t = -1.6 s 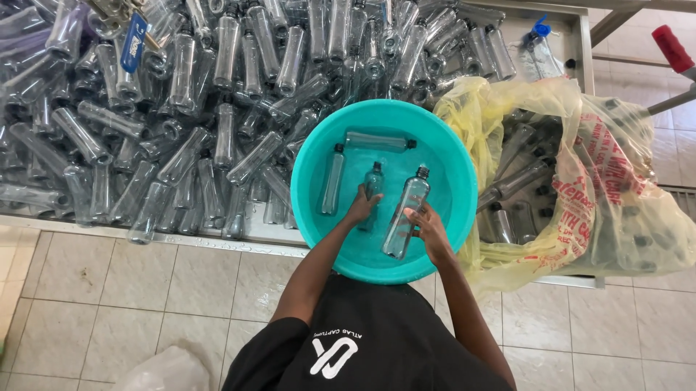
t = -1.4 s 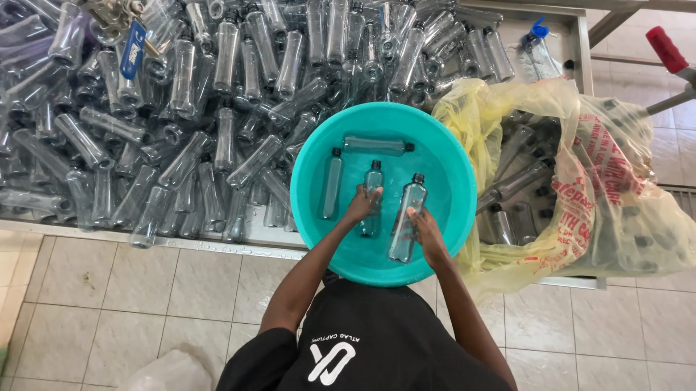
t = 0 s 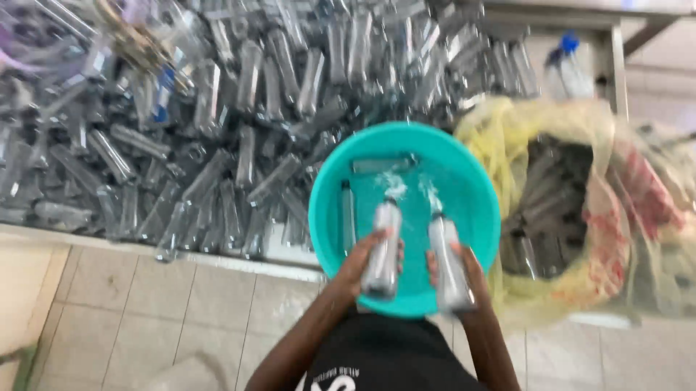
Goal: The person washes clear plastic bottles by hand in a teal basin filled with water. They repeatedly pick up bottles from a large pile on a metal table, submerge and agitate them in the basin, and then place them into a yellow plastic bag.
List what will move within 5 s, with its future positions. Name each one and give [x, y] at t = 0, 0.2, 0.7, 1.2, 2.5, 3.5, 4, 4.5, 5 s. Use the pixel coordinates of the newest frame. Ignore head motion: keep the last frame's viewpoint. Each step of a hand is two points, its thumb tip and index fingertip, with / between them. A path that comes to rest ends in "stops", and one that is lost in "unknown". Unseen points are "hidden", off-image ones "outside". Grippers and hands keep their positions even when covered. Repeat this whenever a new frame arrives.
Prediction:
clear plastic bottle with black neck: [383, 248] [391, 245] [385, 249] [378, 260] [353, 200] [248, 59] hidden hidden hidden
clear plastic bottle with black neck: [449, 263] [441, 251] [448, 261] [431, 259] [400, 212] [286, 70] [299, 48] stops
clear plastic bottle with black neck: [383, 164] [383, 164] [383, 164] [383, 164] [383, 164] [383, 164] [383, 164] [383, 164] [366, 187]
clear plastic bottle with black neck: [348, 217] [348, 217] [348, 217] [348, 217] [348, 217] [348, 217] [348, 217] [348, 217] [343, 243]
left hand: [386, 230]/[401, 244] [398, 229]/[407, 240] [389, 232]/[403, 241] [379, 239]/[402, 253] [342, 178]/[380, 186] [295, 61]/[264, 40] [288, 39]/[250, 11] [266, 25]/[246, 6] [379, 199]/[359, 173]
right hand: [454, 240]/[431, 251] [448, 233]/[433, 242] [452, 247]/[448, 243] [435, 240]/[414, 251] [434, 274]/[430, 269] [440, 274]/[428, 273] [439, 267]/[428, 267] [436, 267]/[428, 267] [354, 267]/[362, 234]

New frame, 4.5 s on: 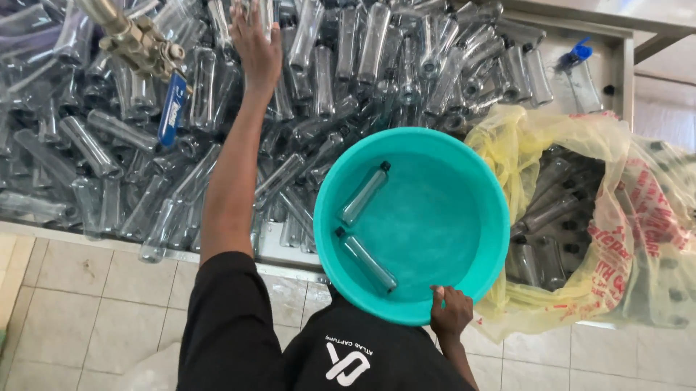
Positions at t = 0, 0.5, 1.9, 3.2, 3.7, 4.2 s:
clear plastic bottle with black neck: [365, 193] [371, 200] [392, 231] stops
clear plastic bottle with black neck: [365, 261] [355, 271] [417, 249] [418, 245] [417, 245] [421, 251]
left hand: [275, 18]/outside [383, 209]/[362, 180] [407, 228]/[381, 207] [403, 233]/[381, 212] stops
right hand: [442, 287]/[432, 285] [356, 280]/[365, 246] [397, 237]/[419, 226] [398, 235]/[417, 228] [398, 234]/[419, 225] [400, 242]/[417, 231]

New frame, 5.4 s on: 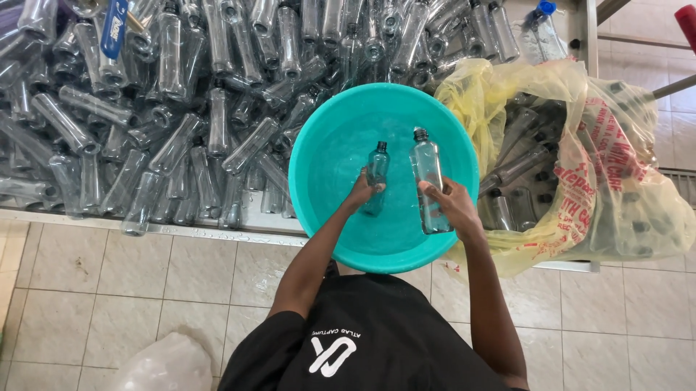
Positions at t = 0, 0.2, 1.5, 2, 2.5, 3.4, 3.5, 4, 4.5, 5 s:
clear plastic bottle with black neck: [376, 178] [374, 172] [357, 207] [355, 207] [364, 216] [383, 223] [390, 217] [412, 221] [378, 198] [282, 124]
clear plastic bottle with black neck: [430, 181] [434, 181] [427, 221] [430, 219] [434, 228] [439, 223] [444, 218] [443, 225] [398, 221] [305, 147]
left hand: [394, 184]/[371, 164] [386, 175]/[373, 162] [360, 201]/[372, 208] [361, 199]/[371, 205] [371, 204]/[381, 213] [380, 200]/[404, 216] [380, 198]/[407, 210] [398, 205]/[420, 216] [371, 187]/[400, 194] [259, 107]/[307, 117]
right hand: [419, 183]/[425, 184] [421, 189]/[430, 180] [432, 209]/[415, 218] [435, 208]/[412, 201] [437, 212]/[411, 211] [449, 206]/[420, 220] [452, 201]/[420, 215] [458, 212]/[442, 204] [419, 197]/[382, 203] [415, 227]/[429, 221]

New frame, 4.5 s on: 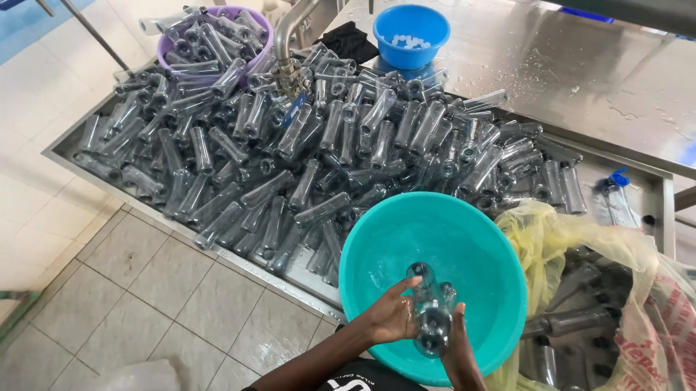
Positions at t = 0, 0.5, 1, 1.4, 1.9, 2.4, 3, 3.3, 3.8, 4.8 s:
clear plastic bottle with black neck: [424, 291] [363, 202] [335, 70] hidden hidden hidden hidden hidden hidden hidden
clear plastic bottle with black neck: [436, 321] [375, 226] [355, 74] hidden hidden hidden hidden hidden hidden hidden
yellow plastic bag with red print: [604, 304] [604, 304] [604, 304] [604, 304] [604, 304] [604, 304] [645, 352] [619, 342] [652, 335] [619, 341]
left hand: [421, 279]/[445, 295] [351, 185]/[384, 204] [369, 73]/[353, 74] [359, 94]/[333, 81] [385, 158]/[402, 158] [559, 255]/[577, 216] [557, 256]/[573, 262] [537, 232]/[556, 212] outside/[547, 376] [592, 365]/[563, 375]
right hand: [463, 305]/[424, 299] [447, 340]/[463, 340] [446, 341]/[444, 339] [444, 339]/[441, 334] [446, 289]/[429, 265] [612, 341]/outside outside outside outside/[605, 388] [590, 384]/outside

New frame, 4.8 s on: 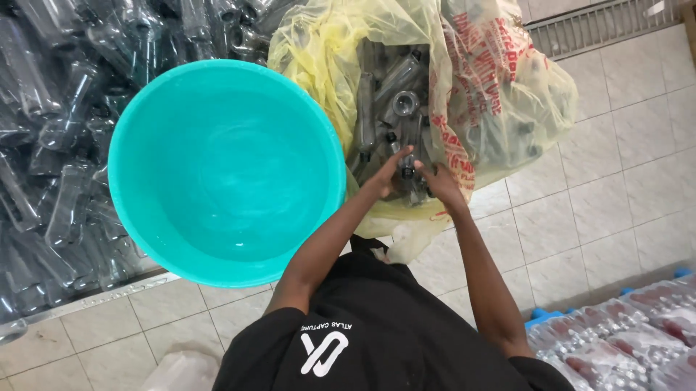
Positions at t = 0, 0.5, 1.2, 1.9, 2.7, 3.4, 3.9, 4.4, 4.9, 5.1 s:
clear plastic bottle with black neck: hidden [299, 184] [229, 211] [180, 212] stops
clear plastic bottle with black neck: [408, 147] [285, 196] [167, 216] [52, 285] [52, 285] [52, 285] [146, 221] [217, 199] [245, 210] [245, 210]
clear plastic bottle with black neck: hidden [357, 194] [275, 180] [253, 164] [237, 179] [215, 184] [170, 195] [204, 172] [204, 185] [190, 175]
left hand: [410, 144]/[405, 157] [333, 218]/[290, 183] [245, 222]/[205, 203] [200, 192]/[156, 173] [213, 202]/[204, 175] [179, 222]/[162, 201] [125, 252]/[111, 242] [188, 214]/[191, 214] [218, 214]/[179, 211] [302, 182]/[299, 166]
right hand: [415, 161]/[432, 165] [340, 223]/[355, 173] [263, 209]/[262, 173] [226, 183]/[231, 148] [227, 218]/[216, 184] [219, 195]/[207, 163] [214, 219]/[209, 178] [252, 170]/[254, 131] [383, 123]/[385, 114] [399, 134]/[418, 129]

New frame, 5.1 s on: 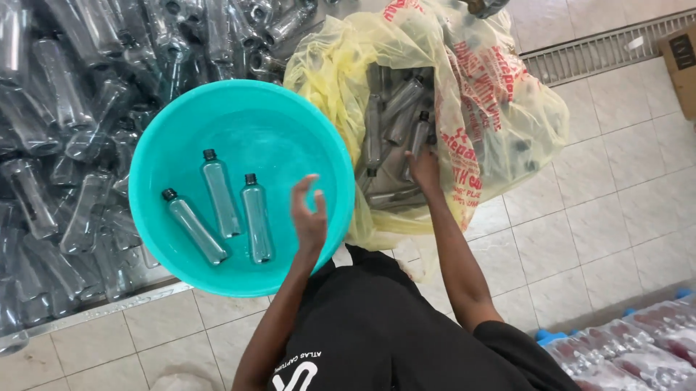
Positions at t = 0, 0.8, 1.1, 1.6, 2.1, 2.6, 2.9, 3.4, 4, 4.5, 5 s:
clear plastic bottle with black neck: hidden [393, 184] [395, 176] [242, 207] [256, 192] [293, 203] stops
clear plastic bottle with black neck: hidden hidden [415, 185] [282, 198] [298, 183] stops
clear plastic bottle with black neck: [415, 146] [427, 179] [435, 164] [309, 208] [306, 158] [313, 134] stops
clear plastic bottle with black neck: hidden hidden hidden hidden hidden hidden [397, 95] [387, 166] [250, 188] stops
clear plastic bottle with black neck: hidden hidden hidden hidden hidden hidden [413, 99] [415, 161] [290, 158] stops
clear plastic bottle with black neck: hidden hidden hidden hidden hidden hidden hidden hidden hidden [377, 114] [393, 179]
clear plastic bottle with black neck: hidden hidden hidden hidden hidden hidden hidden hidden hidden [383, 68] [398, 122]
left hand: [318, 192]/[315, 177] [412, 186]/[389, 175] [408, 177]/[389, 159] [247, 211]/[251, 184] [287, 197]/[257, 170] [269, 208]/[294, 177] [401, 107]/[401, 88] [401, 154]/[408, 133] [278, 173]/[292, 160] [393, 121]/[371, 124] [403, 192]/[375, 175]
right hand: [406, 150]/[423, 146] [417, 182]/[418, 185] [421, 195]/[425, 172] [337, 222]/[304, 202] [300, 185]/[318, 147] [412, 123]/[416, 117] [402, 98]/[425, 102] [431, 144]/[419, 134] [384, 112]/[405, 90] [375, 73]/[375, 87] [405, 141]/[406, 136]

